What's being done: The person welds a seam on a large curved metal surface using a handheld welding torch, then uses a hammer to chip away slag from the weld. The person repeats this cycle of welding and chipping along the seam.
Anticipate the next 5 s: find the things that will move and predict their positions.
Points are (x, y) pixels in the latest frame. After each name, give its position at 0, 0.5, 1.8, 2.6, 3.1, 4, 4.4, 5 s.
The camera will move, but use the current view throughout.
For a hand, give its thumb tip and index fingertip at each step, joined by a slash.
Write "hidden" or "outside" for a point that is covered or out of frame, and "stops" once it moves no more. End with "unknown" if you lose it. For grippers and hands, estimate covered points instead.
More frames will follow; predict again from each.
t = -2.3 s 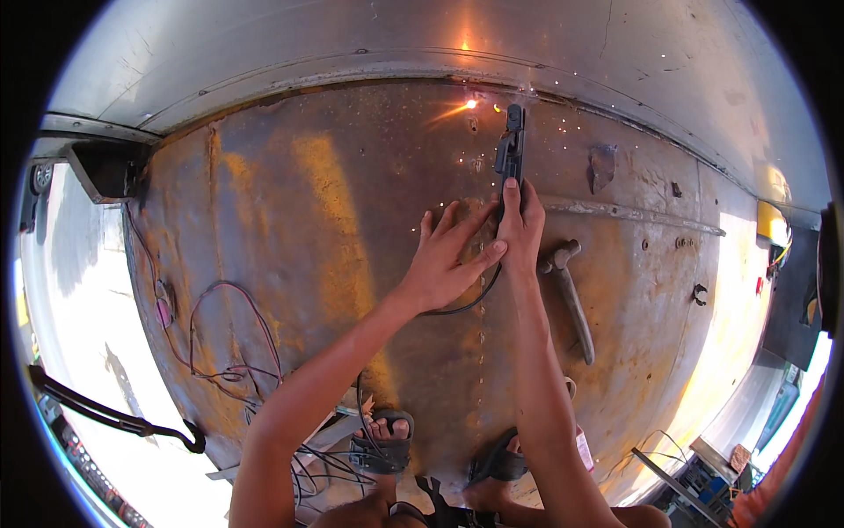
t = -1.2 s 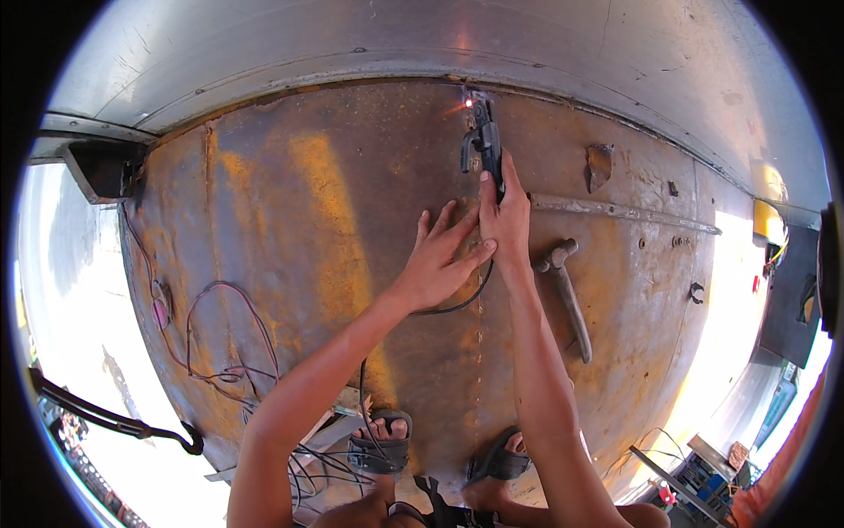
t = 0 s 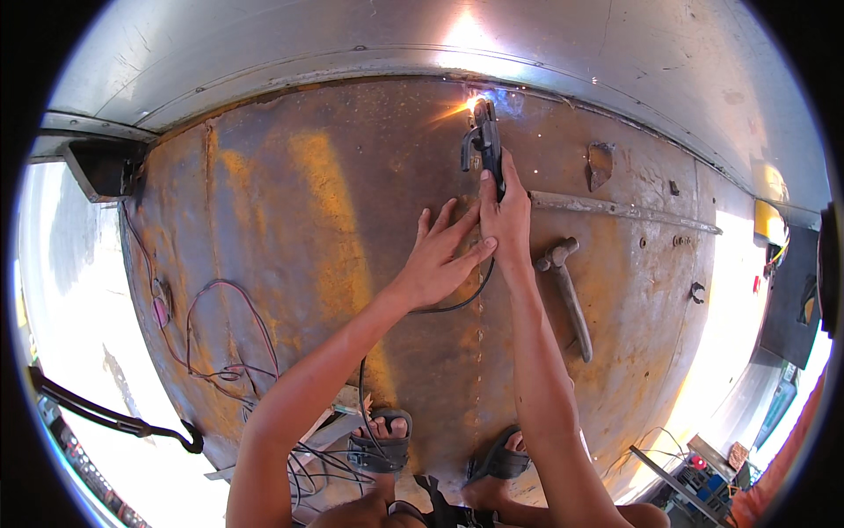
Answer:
black welding electrode holder: (488, 147) (487, 142) (486, 145) (484, 146) (484, 147) (538, 194) (437, 241) (352, 256)
right hand: (489, 170)/(500, 148) (487, 166)/(498, 144) (486, 167)/(497, 143) (486, 169)/(495, 145) (486, 169)/(494, 145) (523, 224)/(543, 196) (422, 306)/(478, 242) (603, 327)/(614, 307)

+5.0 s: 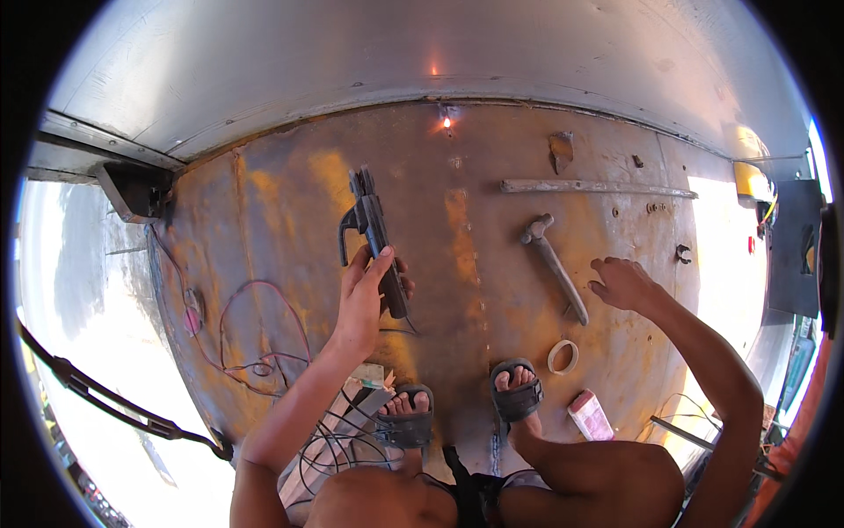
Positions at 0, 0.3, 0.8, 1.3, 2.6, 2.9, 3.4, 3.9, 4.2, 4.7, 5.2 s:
black welding electrode holder: (374, 238) (385, 259) (422, 272) (492, 277) (498, 335) (478, 339) (454, 342) (454, 349) (462, 343) (471, 345) (468, 336)
pink welding rod box: (591, 418) (591, 418) (591, 418) (591, 418) (591, 418) (585, 419) (578, 420) (571, 421) (574, 417) (583, 410) (583, 410)
left hand: (391, 247)/(396, 249) (402, 279)/(398, 273) (455, 315)/(428, 299) (403, 416)/(386, 390) (474, 320)/(496, 326) (458, 323)/(484, 328) (430, 328)/(453, 320) (426, 331)/(454, 328) (441, 332)/(467, 333) (453, 338)/(469, 336) (448, 326)/(467, 325)
right hand: (590, 289)/(597, 272) (565, 294)/(574, 281) (469, 295)/(431, 278) (478, 318)/(479, 291) (598, 422)/(601, 413) (597, 439)/(603, 432) (602, 437)/(601, 436) (602, 433)/(596, 436) (600, 439)/(594, 441) (575, 446)/(570, 448) (592, 466)/(584, 461)

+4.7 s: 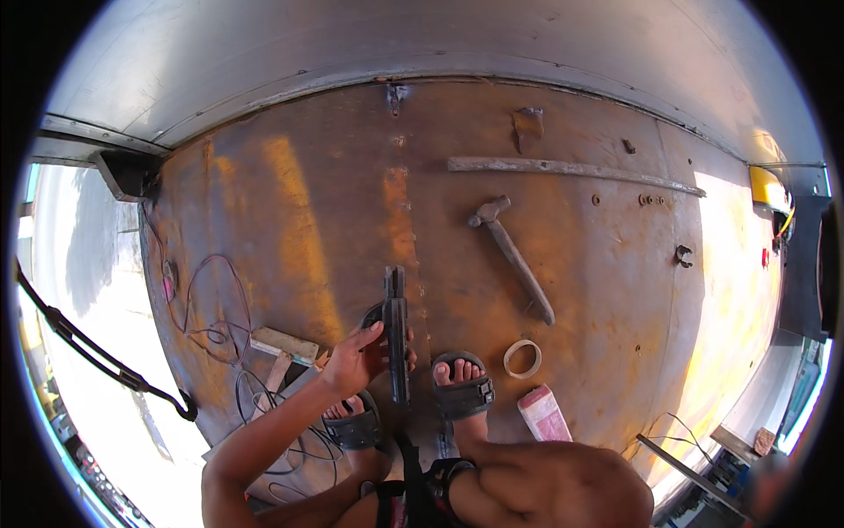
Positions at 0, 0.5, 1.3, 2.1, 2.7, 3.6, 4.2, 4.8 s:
black welding electrode holder: (396, 330) (388, 319) (388, 319) (390, 314) (385, 315) (328, 387) (358, 386) (454, 254)
pink welding rod box: (545, 418) (545, 418) (545, 418) (528, 415) (534, 420) stops
left hand: (373, 320)/(396, 321) (362, 306)/(390, 309) (359, 302)/(390, 304) (363, 298)/(392, 300) (360, 300)/(388, 303) (358, 409)/(353, 401) (378, 409)/(381, 402) (442, 240)/(451, 234)
right hand: (530, 458)/(525, 459) (526, 487)/(520, 480) (539, 509)/(527, 496) (518, 481)/(501, 466) (514, 445)/(492, 426) (372, 284)/(343, 285) (365, 316)/(342, 300) (404, 323)/(443, 232)

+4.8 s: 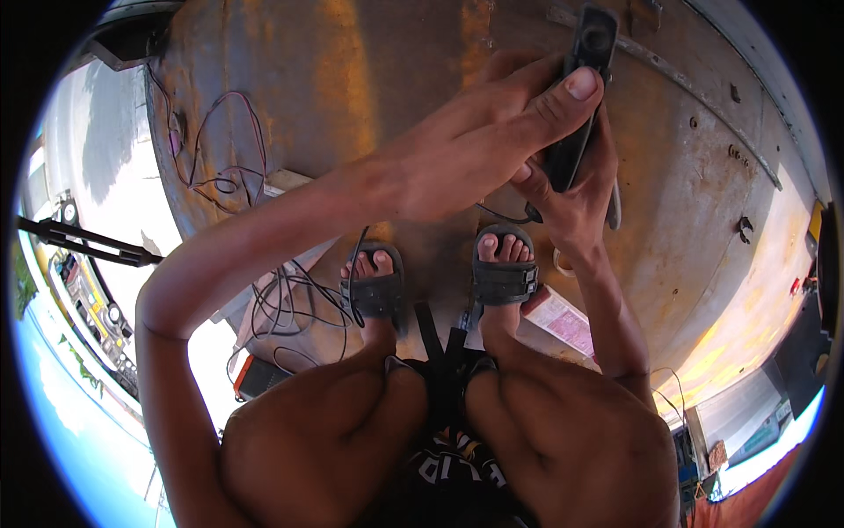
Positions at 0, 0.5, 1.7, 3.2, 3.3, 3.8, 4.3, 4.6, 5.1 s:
black welding electrode holder: (575, 106) (584, 120) (487, 145) (547, 113) (544, 116) (539, 120) stops
thin grey welding rod: hidden hidden (342, 17) outside outside outside stops
left hand: (593, 74)/(567, 81) outside (316, 10)/(341, 5) (488, 127)/(494, 67) (487, 127)/(494, 69) (483, 128)/(489, 79) stops
right hand: (483, 181)/(550, 76) (522, 164)/(551, 93) (405, 212)/(494, 173) (482, 133)/(578, 99) (480, 136)/(576, 102) (475, 140)/(569, 106) (473, 140)/(568, 104) (474, 139)/(568, 105) (477, 137)/(561, 111)

